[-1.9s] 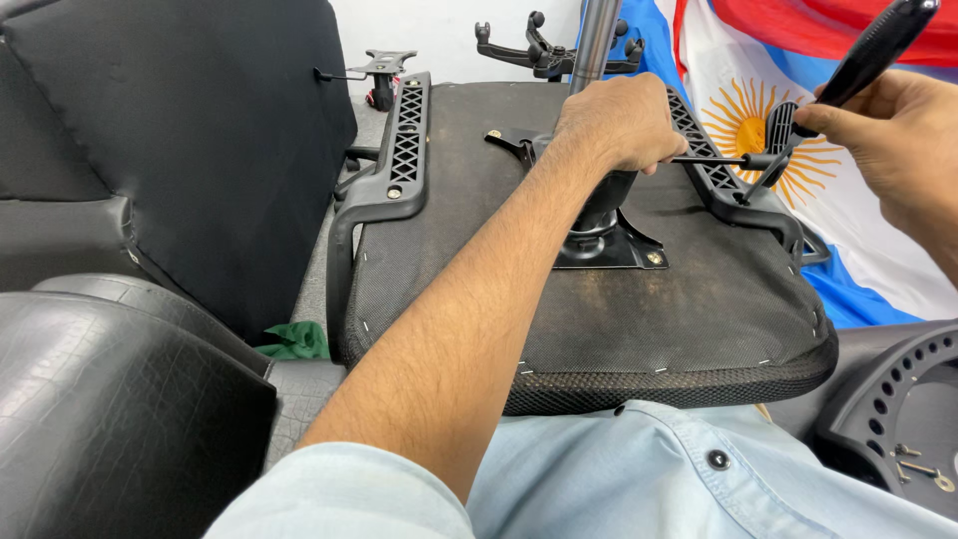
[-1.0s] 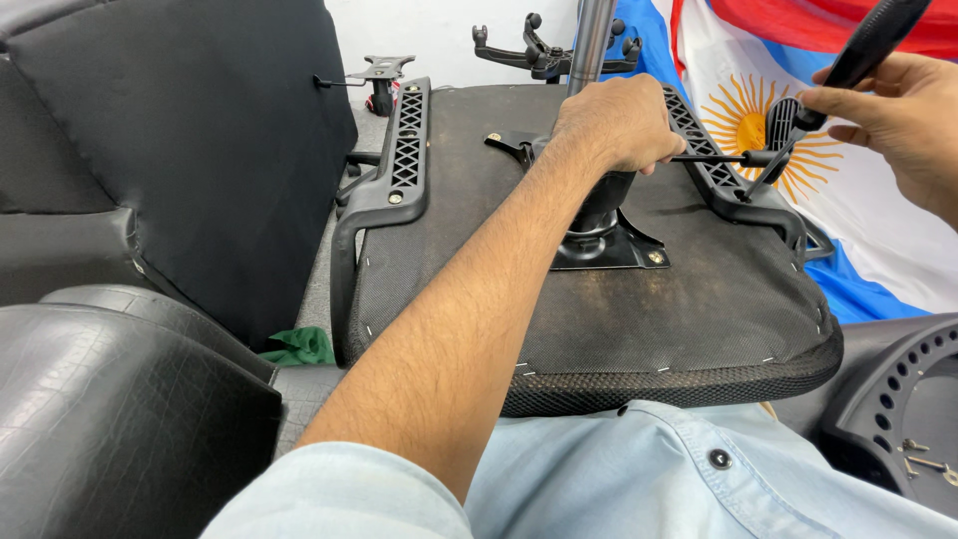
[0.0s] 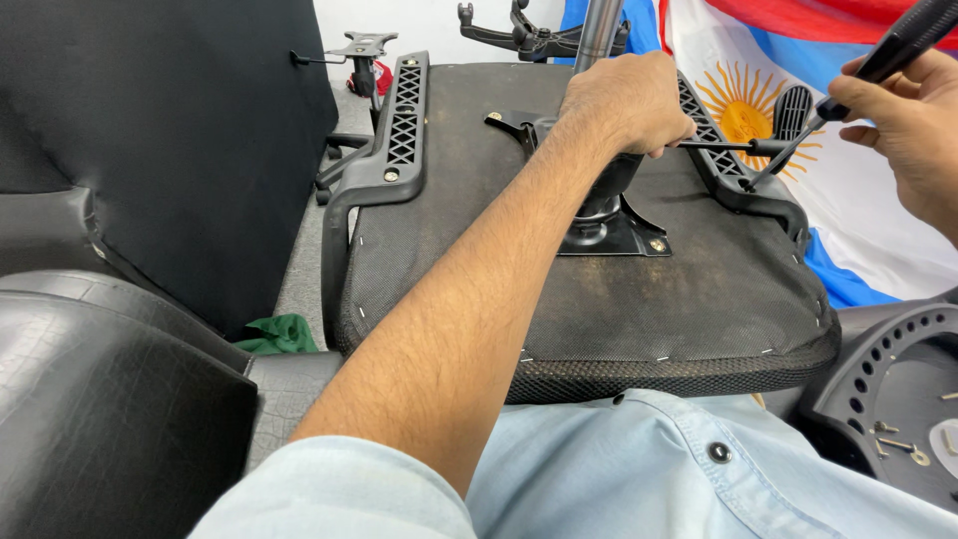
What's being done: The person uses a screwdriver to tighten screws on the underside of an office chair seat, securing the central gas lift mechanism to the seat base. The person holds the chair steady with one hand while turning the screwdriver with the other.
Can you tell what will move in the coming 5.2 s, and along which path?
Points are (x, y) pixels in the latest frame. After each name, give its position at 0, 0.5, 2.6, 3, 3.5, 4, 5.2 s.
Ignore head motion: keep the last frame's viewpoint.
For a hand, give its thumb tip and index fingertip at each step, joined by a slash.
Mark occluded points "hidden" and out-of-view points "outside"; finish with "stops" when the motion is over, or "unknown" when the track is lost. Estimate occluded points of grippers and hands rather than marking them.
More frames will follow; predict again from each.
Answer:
black-handled screwdriver: (862, 81) (869, 82) (382, 90) (392, 81) (362, 74) (384, 78) (380, 73)
left hand: (682, 131)/(655, 137) (685, 84)/(673, 100) (378, 121)/(387, 106) (385, 122)/(385, 108) (380, 125)/(374, 125) (388, 127)/(387, 118) (396, 126)/(384, 133)
right hand: (839, 89)/(850, 76) (844, 95)/(858, 74) (391, 64)/(389, 78) (461, 233)/(438, 187) (490, 270)/(477, 256) (489, 271)/(476, 260) (497, 274)/(481, 263)

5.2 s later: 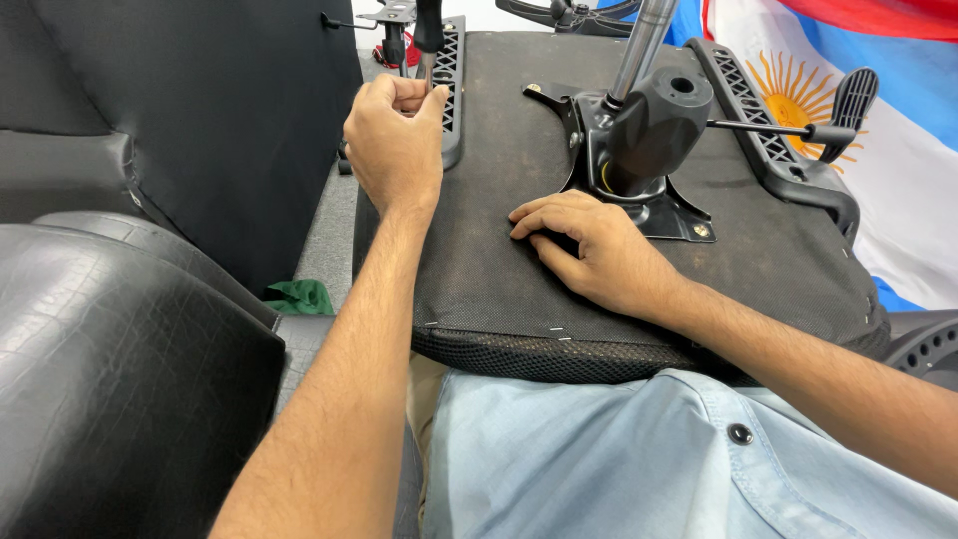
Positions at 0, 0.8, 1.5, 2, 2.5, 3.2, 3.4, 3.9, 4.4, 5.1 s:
black-handled screwdriver: (428, 33) (400, 28) (400, 35) outside outside (447, 1) (469, 4) (422, 3) (414, 0) (413, 20)
left hand: (441, 90)/(428, 98) (435, 68)/(425, 77) (432, 86)/(423, 81) outside outside (463, 27)/(444, 15) (484, 26)/(461, 11) (446, 26)/(414, 34) outside/(428, 56) (440, 34)/(414, 44)

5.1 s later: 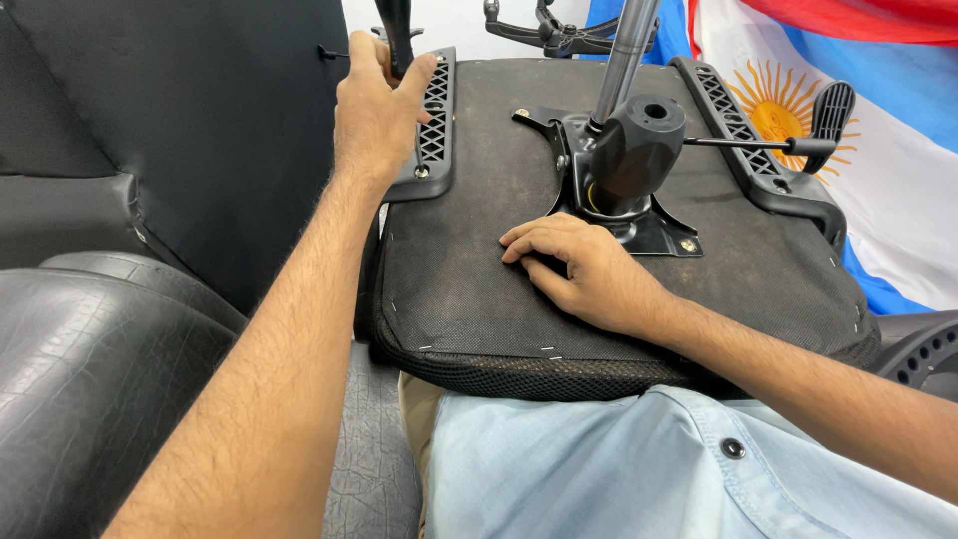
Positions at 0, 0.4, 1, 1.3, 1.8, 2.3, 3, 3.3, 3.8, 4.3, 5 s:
black-handled screwdriver: (400, 45) (401, 45) (407, 46) (389, 40) (386, 41) (434, 47) (412, 42) (421, 33) (436, 30) (430, 39) (421, 31)
left hand: (426, 57)/(401, 67) (422, 49)/(410, 37) (449, 61)/(411, 68) (417, 35)/(407, 46) (398, 49)/(389, 48) (466, 59)/(432, 71) (439, 43)/(429, 54) (451, 39)/(438, 55) (442, 62)/(434, 48) (468, 77)/(441, 59) (444, 68)/(438, 56)

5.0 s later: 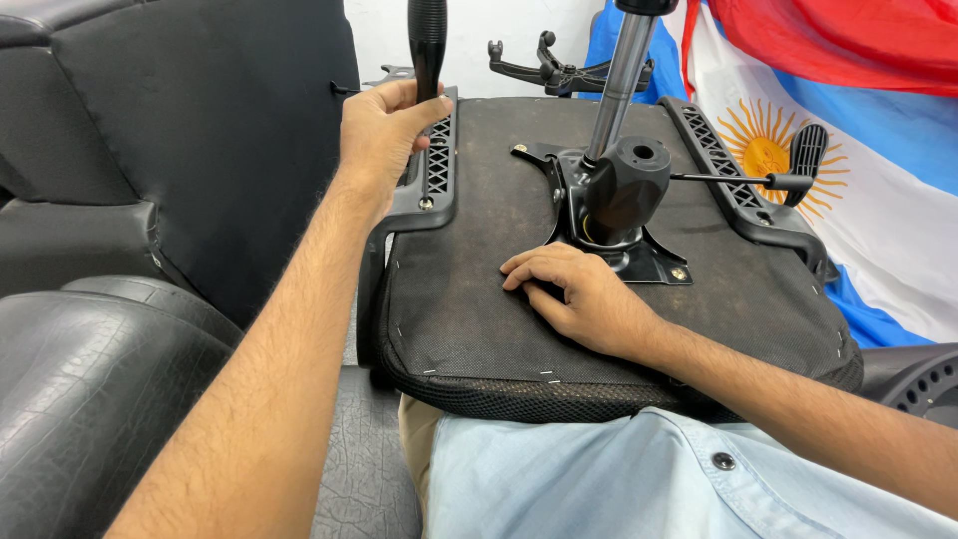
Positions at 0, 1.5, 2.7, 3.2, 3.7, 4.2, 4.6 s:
black-handled screwdriver: (427, 75) (557, 240) (550, 251) (555, 249) (553, 253) stops
left hand: (448, 107)/(442, 96) (430, 198)/(427, 192) (429, 196)/(415, 197) (444, 187)/(428, 187) (434, 196)/(420, 196) stops
right hand: (529, 293)/(514, 289) (569, 266)/(565, 259) (564, 273)/(560, 262) (571, 272)/(566, 262) (567, 274)/(563, 263) (563, 274)/(561, 268) (568, 285)/(561, 267)

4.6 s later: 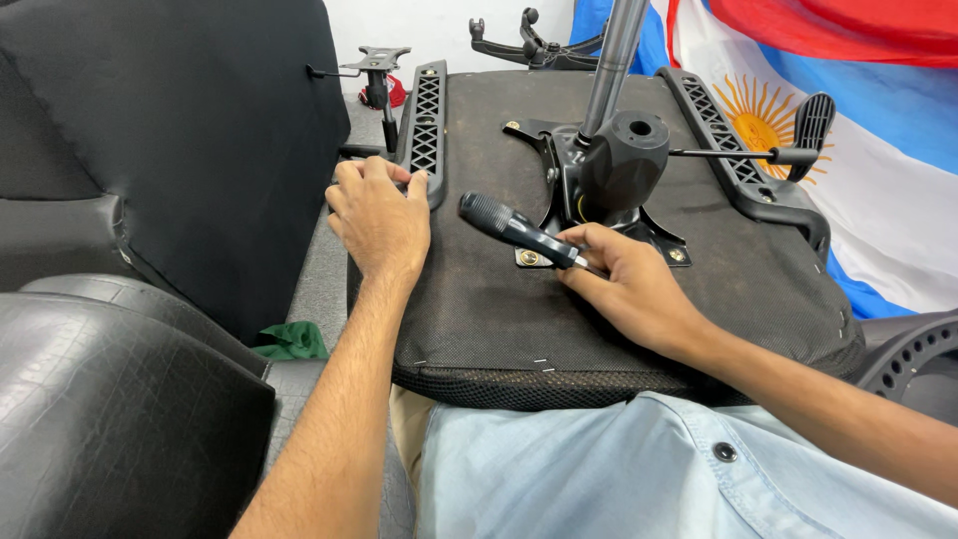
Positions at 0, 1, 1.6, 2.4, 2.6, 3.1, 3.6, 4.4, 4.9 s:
black-handled screwdriver: (545, 244) (893, 82) (894, 128) (904, 82) (893, 88) (870, 94) (852, 95) (865, 82) (855, 84)
left hand: (423, 178)/(403, 183) (420, 181)/(413, 181) (426, 181)/(418, 181) (806, 222)/(774, 177) (784, 223)/(755, 183) (751, 214)/(752, 188) (771, 196)/(746, 180) (748, 188)/(745, 174) (780, 209)/(744, 174)
right hand: (559, 272)/(551, 254) (880, 88)/(865, 97) (886, 127)/(864, 136) (880, 94)/(895, 78) (867, 104)/(874, 86) (845, 114)/(845, 99) (834, 120)/(833, 104) (839, 92)/(827, 98) (839, 93)/(835, 88)

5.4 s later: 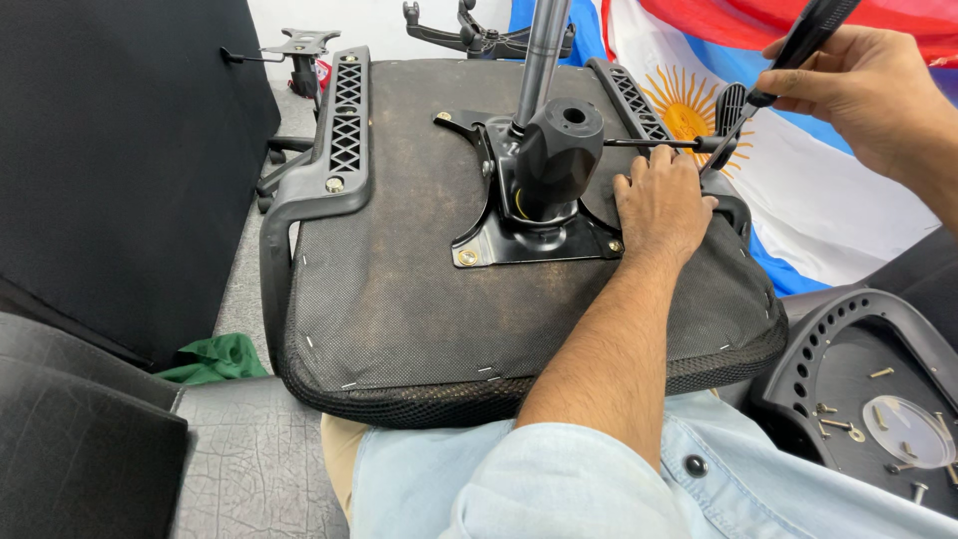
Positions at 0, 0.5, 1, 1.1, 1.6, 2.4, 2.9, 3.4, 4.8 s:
right hand: (775, 78)/(773, 60) (771, 90)/(773, 75) (771, 96)/(769, 73) (776, 88)/(771, 69) (762, 95)/(766, 79) (765, 92)/(763, 81) (765, 96)/(765, 75) (754, 106)/(763, 92) (768, 93)/(767, 82)

